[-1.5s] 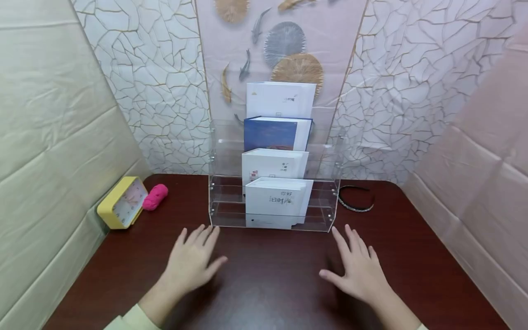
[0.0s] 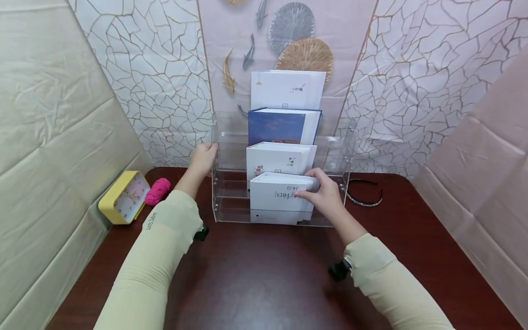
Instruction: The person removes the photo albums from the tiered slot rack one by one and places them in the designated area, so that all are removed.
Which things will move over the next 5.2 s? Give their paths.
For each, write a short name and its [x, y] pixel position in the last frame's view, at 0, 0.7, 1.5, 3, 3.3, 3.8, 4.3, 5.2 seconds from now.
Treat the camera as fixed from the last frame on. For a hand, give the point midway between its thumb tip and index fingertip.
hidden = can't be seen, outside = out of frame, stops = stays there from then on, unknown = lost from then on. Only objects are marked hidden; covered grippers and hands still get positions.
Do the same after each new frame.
white photo album with black lettering: [280, 199] [270, 195] [272, 191] hidden [397, 231] [397, 232] [394, 228] [394, 228]
right hand: [305, 186] [289, 179] [293, 175] unknown

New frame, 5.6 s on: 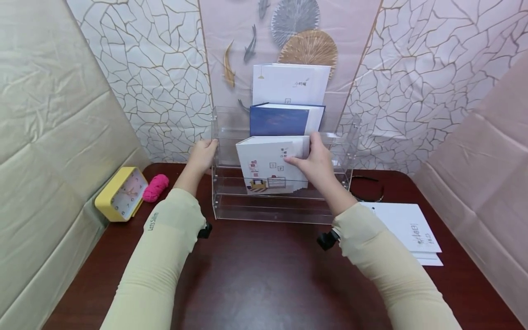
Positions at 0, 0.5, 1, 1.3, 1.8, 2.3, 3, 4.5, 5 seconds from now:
white photo album with yellow armchair drawing: [273, 165] [269, 163] [289, 143] [316, 138] [365, 236] [359, 275] [357, 281] [370, 276] [370, 276]
right hand: [299, 150] [293, 147] [315, 125] [347, 117] [383, 197] [371, 238] [367, 245] [358, 214] [344, 117]

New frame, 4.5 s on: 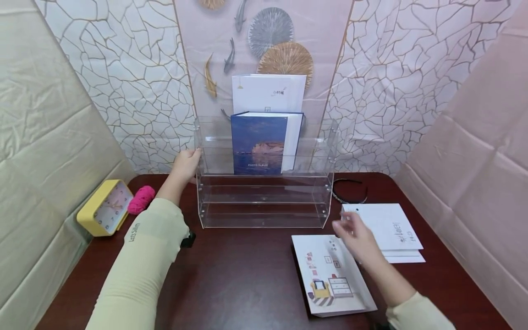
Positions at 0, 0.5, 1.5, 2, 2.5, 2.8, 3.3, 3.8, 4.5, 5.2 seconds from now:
blue photo album with seascape cover: [266, 144] [266, 144] [261, 143] [252, 136] [268, 120] [284, 116] [266, 213] [258, 256] stops
right hand: [341, 216] [321, 122] [288, 123] [278, 113] [298, 98] [317, 98] [299, 189] [282, 225] [287, 228] [279, 235]

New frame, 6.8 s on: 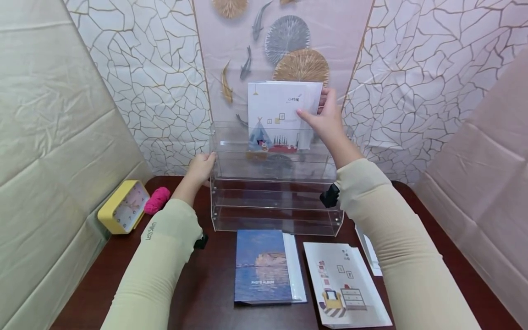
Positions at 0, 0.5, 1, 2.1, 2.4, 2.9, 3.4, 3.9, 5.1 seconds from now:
white photo album with teepee drawing: [283, 117] [283, 118] [275, 112] [274, 103] [286, 87] [314, 76] [272, 194] [246, 261] [204, 270]
right hand: [312, 101] [309, 115] [301, 104] [303, 95] [315, 81] [344, 81] [302, 179] [263, 232] [233, 242]

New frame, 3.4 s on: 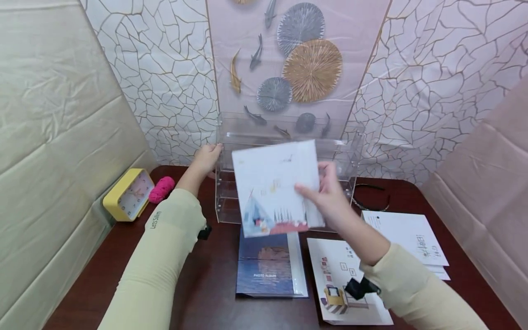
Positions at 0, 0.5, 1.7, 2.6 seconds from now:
white photo album with teepee drawing: [278, 189] [249, 253] [207, 260] [200, 264]
right hand: [309, 175] [267, 226] [237, 235] [222, 251]

